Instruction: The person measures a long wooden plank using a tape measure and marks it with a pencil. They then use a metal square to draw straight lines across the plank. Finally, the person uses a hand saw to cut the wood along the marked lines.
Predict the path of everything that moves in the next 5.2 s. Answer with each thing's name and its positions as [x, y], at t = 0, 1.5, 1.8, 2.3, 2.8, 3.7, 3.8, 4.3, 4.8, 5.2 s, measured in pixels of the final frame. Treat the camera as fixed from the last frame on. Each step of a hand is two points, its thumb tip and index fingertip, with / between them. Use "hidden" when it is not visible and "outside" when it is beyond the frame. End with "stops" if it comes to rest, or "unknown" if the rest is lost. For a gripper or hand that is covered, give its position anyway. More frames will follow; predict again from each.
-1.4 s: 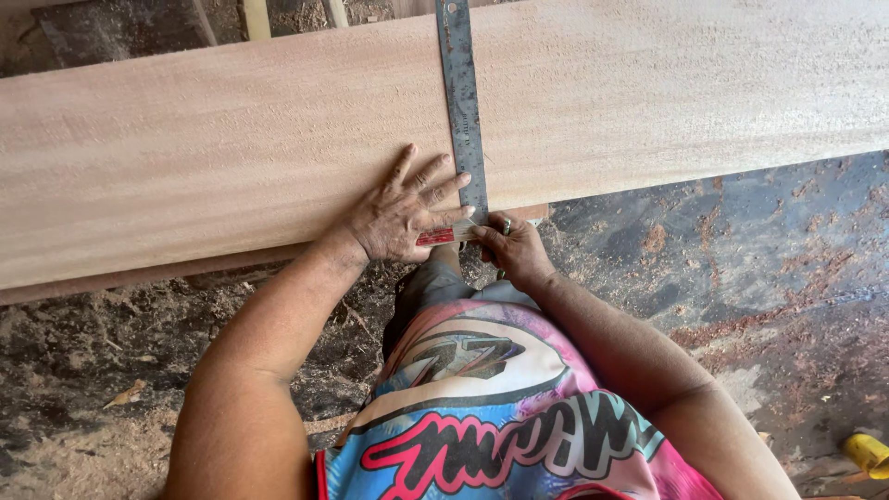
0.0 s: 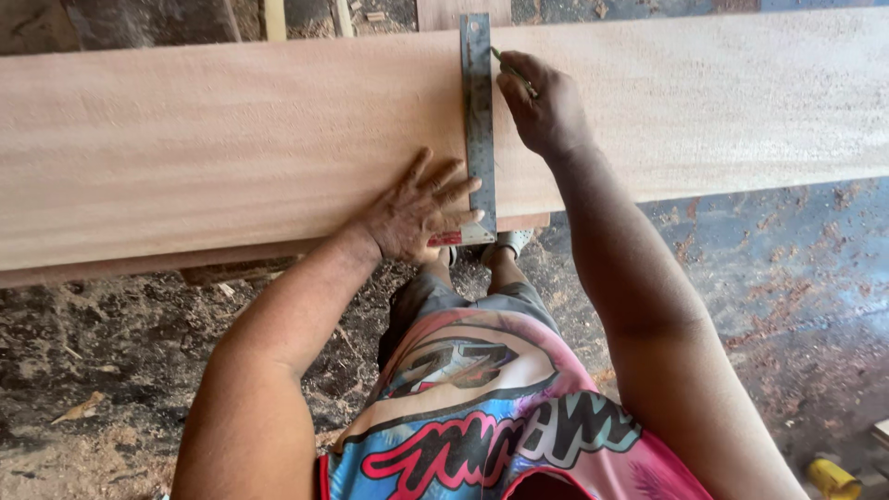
metal try square: [479, 136] outside outside outside outside outside outside outside outside outside
green pencil: [514, 72] [184, 448] [118, 426] [9, 388] outside outside outside outside hidden hidden
left hand: [437, 262]/[481, 216] [112, 483]/[72, 471] outside outside outside outside outside outside outside outside
right hand: [506, 82]/[506, 64] [120, 435]/[135, 431] outside/[7, 407] outside outside outside outside outside outside outside

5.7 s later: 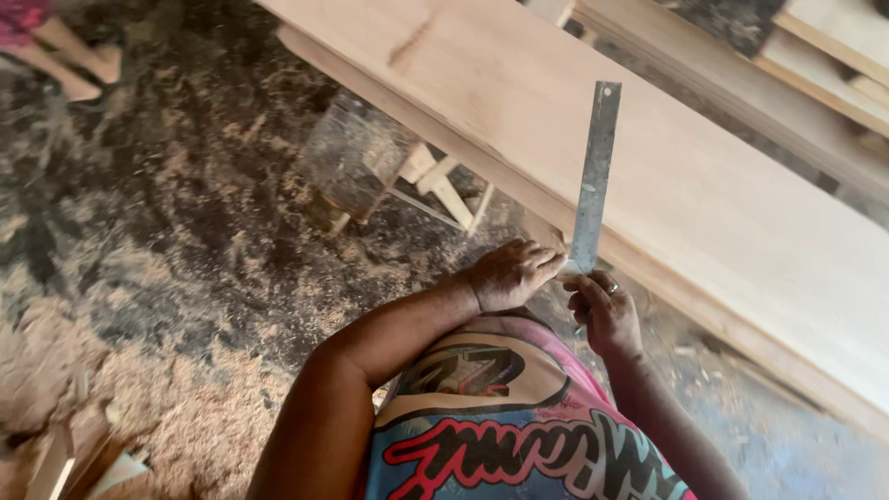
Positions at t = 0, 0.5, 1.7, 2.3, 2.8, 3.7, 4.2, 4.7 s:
metal try square: [594, 183] [479, 88] [465, 64] [473, 55] [470, 64] [466, 79] [526, 90] outside
green pencil: hidden hidden hidden [521, 119] [522, 48] [476, 259] [580, 275] [709, 295]
left hand: [542, 279]/[562, 258] [437, 169]/[452, 150] [379, 131]/[429, 113] [401, 126]/[449, 103] [390, 132]/[441, 100] [402, 128]/[430, 118] [495, 172]/[504, 157] outside
right hand: [587, 280]/[572, 285] [475, 173]/[467, 178] [424, 136]/[420, 136] [528, 98]/[517, 109] [519, 47]/[528, 39] [467, 250]/[472, 249] [605, 417]/[590, 416] [689, 298]/[687, 287]

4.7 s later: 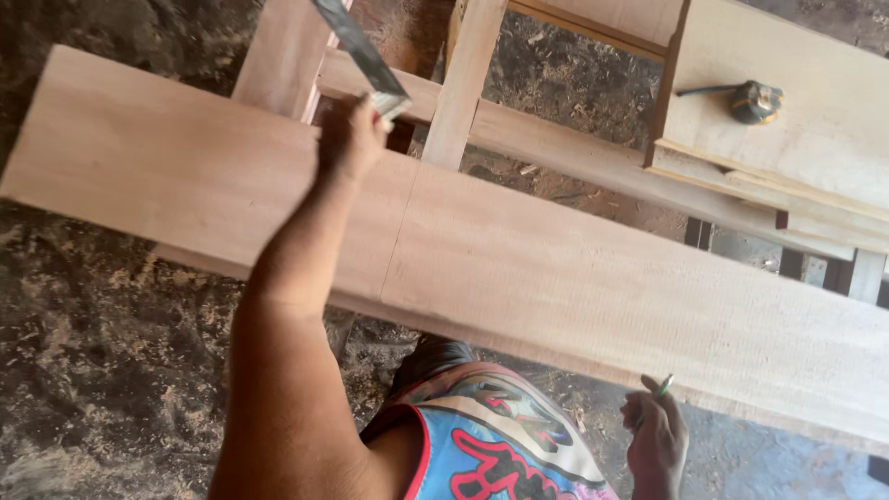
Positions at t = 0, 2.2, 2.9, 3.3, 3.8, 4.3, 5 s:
right hand: [648, 397]/[642, 378] [639, 404]/[615, 398] outside outside outside outside outside

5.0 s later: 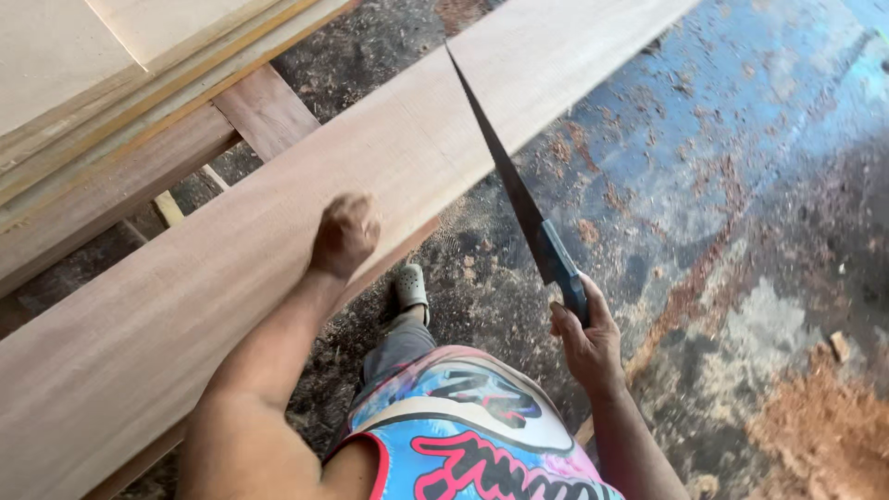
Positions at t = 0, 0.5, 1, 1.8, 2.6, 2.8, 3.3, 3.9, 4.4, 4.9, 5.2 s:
hand saw with blue handle: [525, 208] [448, 95] [447, 82] [432, 82] [371, 51] [336, 30] [335, 30] [344, 38] [348, 38] [361, 55] [374, 65]
left hand: [374, 224]/[371, 204] [375, 83]/[369, 90] [387, 85]/[380, 114] [310, 130]/[291, 104] [284, 167]/[260, 176] [283, 165]/[258, 173] [285, 163]/[261, 173] [287, 165]/[264, 174] [288, 164]/[266, 174] [289, 165]/[265, 175] [277, 161]/[253, 170]
right hand: [557, 311]/[565, 287] [499, 174]/[498, 155] [514, 164]/[510, 151] [533, 182]/[531, 169] [468, 127]/[476, 132] [412, 90]/[416, 93] [418, 91]/[422, 94] [422, 100]/[427, 104] [427, 103]/[433, 103] [452, 120]/[466, 127] [490, 148]/[495, 153]

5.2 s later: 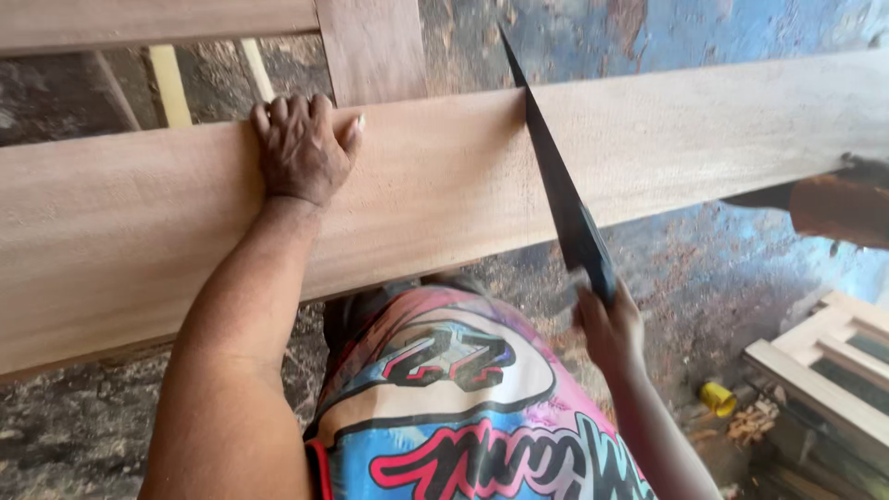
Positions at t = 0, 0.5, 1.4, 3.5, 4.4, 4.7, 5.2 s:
hand saw with blue handle: [560, 187] [550, 168] [545, 111] [548, 152] [575, 277] [556, 136] [551, 155]
left hand: [359, 126]/[322, 113] [364, 133]/[329, 119] [369, 132]/[336, 118] [452, 241]/[431, 169] [452, 246]/[431, 175] [458, 239]/[440, 165] [453, 238]/[434, 163]
right hand: [582, 285]/[581, 285] [570, 259]/[571, 257] [554, 193]/[558, 183] [552, 208]/[559, 190] [594, 360]/[598, 353] [556, 199]/[561, 186] [551, 206]/[558, 196]

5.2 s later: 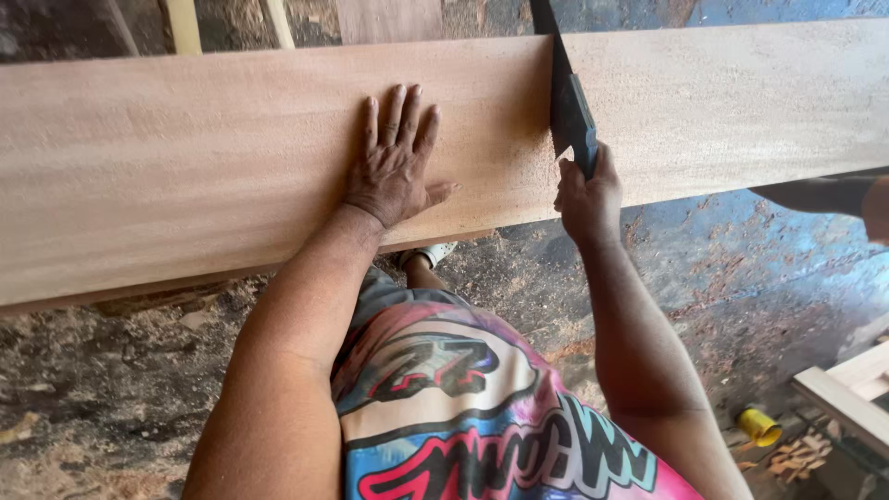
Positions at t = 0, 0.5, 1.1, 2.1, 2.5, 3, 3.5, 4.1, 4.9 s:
hand saw with blue handle: [565, 94] [570, 125] [568, 121] [582, 158] [593, 254] [592, 263] [565, 151] [569, 166] [564, 175]
left hand: [455, 189]/[435, 104] [458, 196]/[435, 114] [459, 204]/[436, 118] [463, 190]/[444, 106] [456, 194]/[427, 108] [459, 201]/[435, 116] [461, 197]/[424, 108] [440, 193]/[417, 114] [471, 250]/[471, 167]
right hand: [565, 153]/[573, 144] [573, 201]/[581, 187] [568, 180]/[575, 163] [598, 242]/[605, 238] [613, 354]/[619, 348] [612, 365]/[617, 364] [557, 197]/[568, 176] [558, 197]/[570, 176] [572, 231]/[576, 218]

